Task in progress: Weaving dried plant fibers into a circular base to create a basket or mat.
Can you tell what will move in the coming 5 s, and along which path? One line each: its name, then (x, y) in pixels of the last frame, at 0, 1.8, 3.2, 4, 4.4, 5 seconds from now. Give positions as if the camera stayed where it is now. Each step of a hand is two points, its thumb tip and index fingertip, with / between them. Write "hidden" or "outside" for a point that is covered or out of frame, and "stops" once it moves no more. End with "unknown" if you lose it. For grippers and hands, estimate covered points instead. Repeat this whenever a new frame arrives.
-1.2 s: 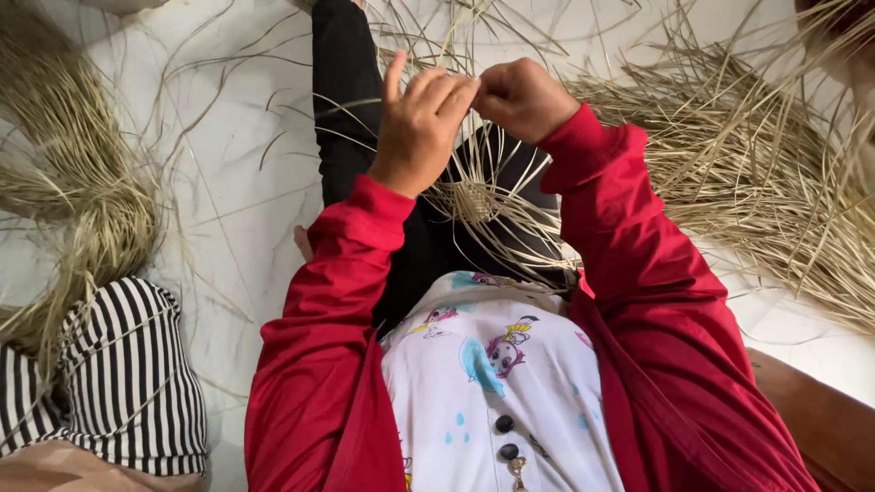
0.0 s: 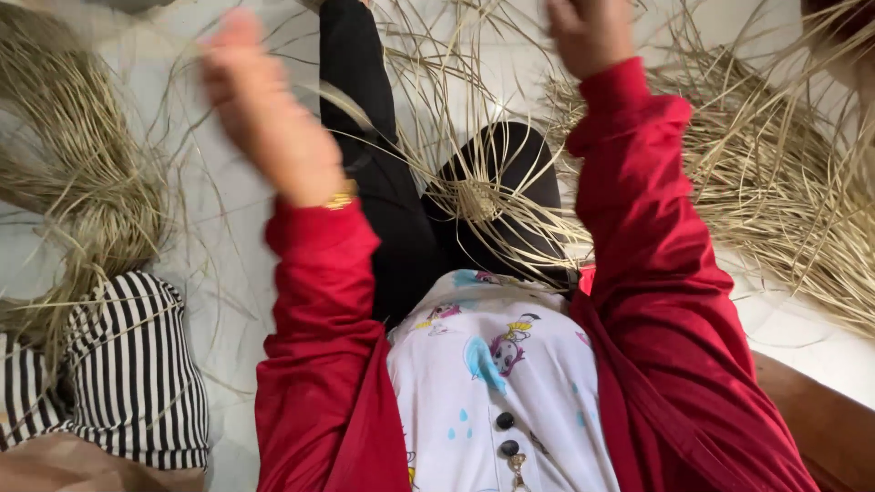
small woven fiber base with loose spokes: (476, 201) (476, 201) (472, 196) (480, 195) (497, 188) (487, 196)
single dried fiber strand: (563, 16) (610, 96) hidden hidden hidden hidden
left hand: (223, 78)/(223, 49) (469, 187)/(489, 189) (470, 177)/(471, 182) (474, 173)/(474, 185) (480, 165)/(482, 172) (483, 175)/(482, 180)
right hand: (552, 16)/(557, 13) (516, 105)/(513, 113) (481, 196)/(480, 194) (486, 166)/(487, 173) outside (504, 177)/(509, 177)

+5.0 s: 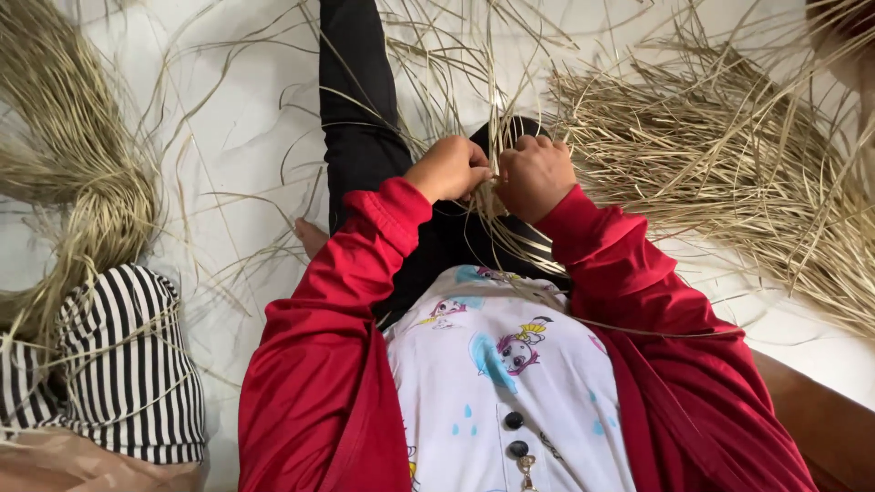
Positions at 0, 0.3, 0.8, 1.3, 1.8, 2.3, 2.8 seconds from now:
left hand: (484, 172)/(482, 178) (498, 163)/(480, 185) (499, 179)/(484, 192) (495, 186)/(479, 199) (516, 178)/(488, 181) (502, 172)/(486, 180) (493, 185)/(493, 181)
right hand: (504, 175)/(509, 175) (512, 182)/(517, 191) (504, 204)/(506, 208) (500, 203)/(509, 196) (499, 195)/(520, 199) (502, 213)/(502, 213) (516, 197)/(523, 181)

